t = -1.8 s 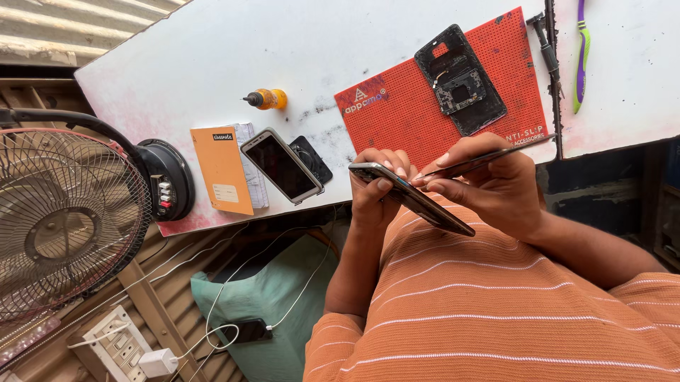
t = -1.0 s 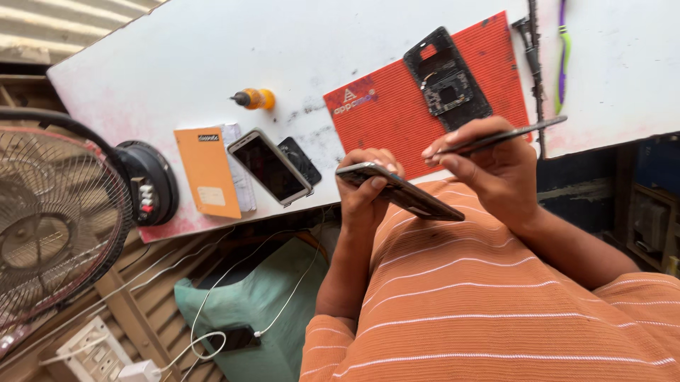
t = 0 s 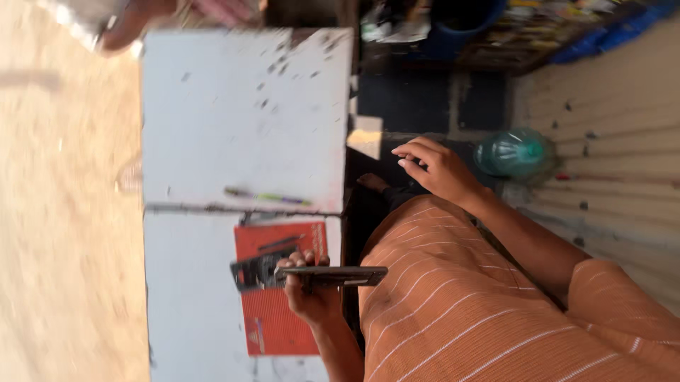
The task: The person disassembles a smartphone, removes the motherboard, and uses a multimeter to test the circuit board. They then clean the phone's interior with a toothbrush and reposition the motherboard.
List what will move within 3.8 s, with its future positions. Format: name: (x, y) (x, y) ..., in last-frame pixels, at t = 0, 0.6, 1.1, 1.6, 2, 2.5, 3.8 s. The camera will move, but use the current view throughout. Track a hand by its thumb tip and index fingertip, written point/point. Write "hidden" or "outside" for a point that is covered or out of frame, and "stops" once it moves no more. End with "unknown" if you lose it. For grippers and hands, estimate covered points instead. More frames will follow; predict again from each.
opened smartphone body: (331, 276) (374, 190) (348, 182) (338, 183) (335, 178) (333, 182) (334, 286)
left hand: (290, 278)/(290, 269) (356, 154)/(356, 150) (329, 147)/(327, 147) (317, 147)/(316, 149) (312, 144)/(313, 146) (306, 151)/(308, 151) (306, 277)/(287, 267)
right hand: (401, 166)/(396, 156) (658, 193)/(667, 187) outside unknown

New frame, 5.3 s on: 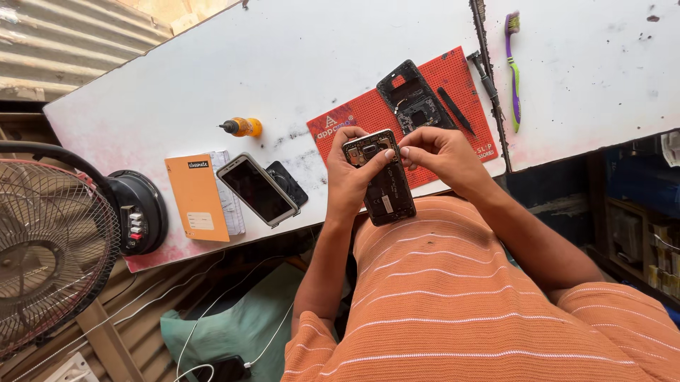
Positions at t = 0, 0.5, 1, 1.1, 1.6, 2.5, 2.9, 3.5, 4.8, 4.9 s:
opened smartphone body: (382, 180) (389, 162) (397, 159) (399, 158) (382, 157) (386, 161) (407, 143) stops
phone motherboard: (368, 150) (382, 133) (391, 127) (393, 126) (369, 125) (382, 116) (388, 112) (388, 118) (385, 112) (382, 117)
left hand: (390, 151)/(368, 137) (401, 136)/(383, 126) (409, 130)/(392, 118) (411, 130)/(394, 118) (386, 127)/(371, 115) (346, 117)/(364, 108) (384, 127)/(370, 105) (384, 131)/(374, 117) (383, 127)/(371, 106) (380, 127)/(369, 106)
right hand: (405, 150)/(399, 146) (416, 137)/(414, 136) (435, 130)/(432, 130) (437, 131)/(434, 132) (448, 132)/(446, 128) (405, 183)/(395, 150) (436, 157)/(413, 139) (432, 164)/(414, 144) (428, 159)/(415, 137) (429, 159)/(414, 137)

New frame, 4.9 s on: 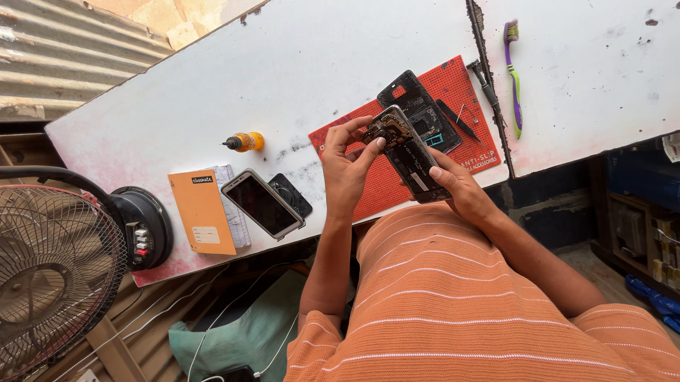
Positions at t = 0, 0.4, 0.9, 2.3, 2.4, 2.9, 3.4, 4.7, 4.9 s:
opened smartphone body: (412, 156) (402, 165) (394, 191) (403, 194) (403, 194) stops
black tweezers: (458, 121) (458, 121) (458, 121) (468, 143) (467, 143) (465, 143) (465, 146) (457, 144) (457, 144)
phone motherboard: (386, 131) (378, 138) (378, 154) (390, 161) (391, 161) (390, 161) (391, 161) (396, 164) (396, 164)
left hand: (385, 141)/(372, 120) (374, 142)/(371, 127) (385, 154)/(380, 144) (402, 164)/(391, 156) (403, 164)/(392, 156) (404, 163)/(393, 155) (405, 165)/(393, 157) (412, 166)/(400, 160) (412, 165)/(400, 159)
right hand: (433, 170)/(418, 147) (430, 170)/(411, 155) (423, 199)/(405, 185) (443, 157)/(442, 144) (443, 157)/(441, 145) (441, 157)/(439, 146) (438, 159)/(437, 148) (450, 151)/(443, 147) (451, 149)/(443, 147)

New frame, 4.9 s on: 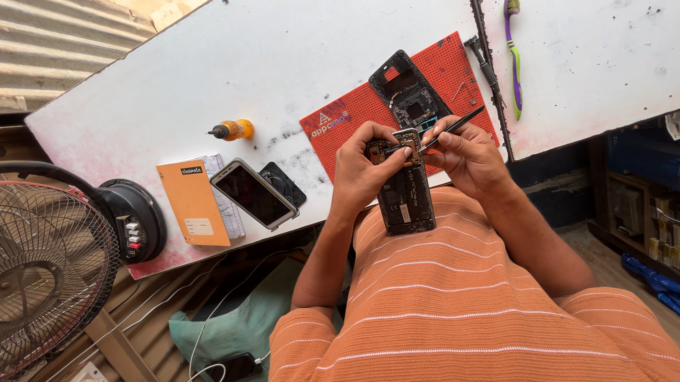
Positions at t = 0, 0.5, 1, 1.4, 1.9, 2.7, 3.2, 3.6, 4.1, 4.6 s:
opened smartphone body: (402, 185) (402, 182) (400, 179) (400, 181) (399, 181) (407, 167) (438, 228) (423, 184) (413, 181) (399, 192)
black tweezers: (453, 127) (466, 128) (464, 131) (468, 135) (482, 123) (505, 176) (524, 220) (487, 157) (475, 166) (456, 181)
phone motherboard: (390, 150) (388, 146) (381, 141) (381, 142) (376, 144) (314, 125) (329, 130) (333, 134) (367, 130) (388, 143)
left hand: (406, 150)/(394, 144) (401, 148)/(388, 143) (392, 138)/(381, 135) (393, 138)/(381, 135) (388, 138)/(377, 136) (307, 122)/(314, 116) (325, 131)/(319, 115) (337, 137)/(324, 111) (368, 161)/(378, 141) (392, 177)/(398, 164)
right hand: (447, 133)/(439, 131) (447, 140)/(444, 127) (443, 145)/(440, 135) (450, 151)/(449, 142) (464, 137)/(462, 128) (431, 171)/(425, 167) (481, 234)/(469, 224) (452, 178)/(443, 174) (441, 182)/(433, 178) (425, 199)/(417, 192)

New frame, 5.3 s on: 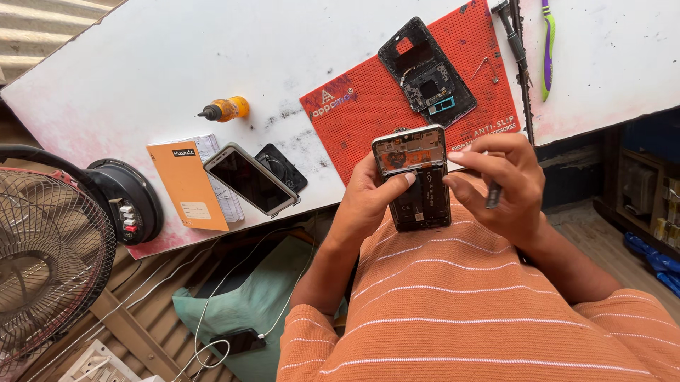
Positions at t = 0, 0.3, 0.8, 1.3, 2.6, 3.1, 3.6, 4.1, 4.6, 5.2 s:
opened smartphone body: (413, 178) (414, 176) (410, 172) (421, 173) (464, 162) (468, 168) (456, 163) (424, 166) (364, 194) (358, 224)
black tweezers: (494, 191) (464, 178) (474, 223) (477, 146) (534, 119) (551, 122) (536, 131) (476, 128) (470, 79) (470, 79)
yellow squeeze bottle with black nozzle: (226, 109) (226, 109) (226, 109) (226, 109) (226, 109) (226, 109) (226, 109) (226, 109) (226, 109) (289, 78)
left hand: (409, 177)/(411, 153) (408, 172)/(412, 149) (412, 180)/(407, 146) (397, 165)/(412, 141) (360, 122)/(350, 87) (370, 117)/(357, 95) (428, 145)/(427, 141) (407, 155)/(405, 136) (336, 180)/(342, 168) (330, 212)/(324, 203)
right hand: (441, 177)/(452, 152) (425, 182)/(434, 160) (440, 210)/(445, 199) (444, 163)/(446, 128) (495, 145)/(496, 121) (499, 150)/(499, 124) (475, 155)/(482, 136) (454, 145)/(449, 124) (367, 117)/(356, 90) (293, 104)/(283, 66)

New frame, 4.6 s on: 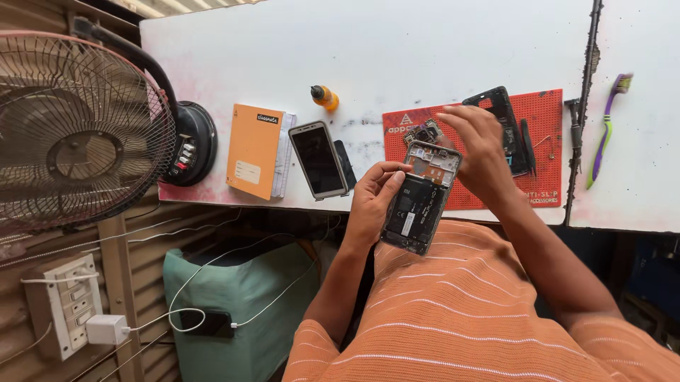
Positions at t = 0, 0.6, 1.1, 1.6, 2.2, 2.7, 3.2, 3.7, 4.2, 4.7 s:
opened smartphone body: (420, 197) (404, 221) (442, 222) (451, 225) (453, 234) (459, 235) (461, 232) (464, 236) stops
yellow squeeze bottle with black nozzle: (325, 98) (396, 87) (490, 225) (494, 227) (590, 138) (569, 132) stops
purple and green toothbrush: (607, 128) (607, 128) (607, 128) (607, 128) (607, 128) (607, 128) (527, 221) (511, 228) (504, 224) (505, 235)
left hand: (402, 176)/(409, 169) (384, 202)/(380, 194) (430, 193)/(429, 195) (439, 196)/(438, 197) (444, 203)/(446, 203) (450, 202)/(453, 203) (455, 200)/(459, 200) (456, 204)/(460, 204) (456, 203)/(462, 205) (454, 206)/(456, 209)
right hand: (442, 139)/(444, 115) (387, 109)/(394, 77) (479, 236)/(505, 216) (481, 239)/(507, 218) (568, 150)/(603, 136) (599, 150)/(618, 133) (549, 244)/(547, 228) (530, 244)/(521, 225) (516, 244)/(512, 225) (517, 249)/(514, 229)

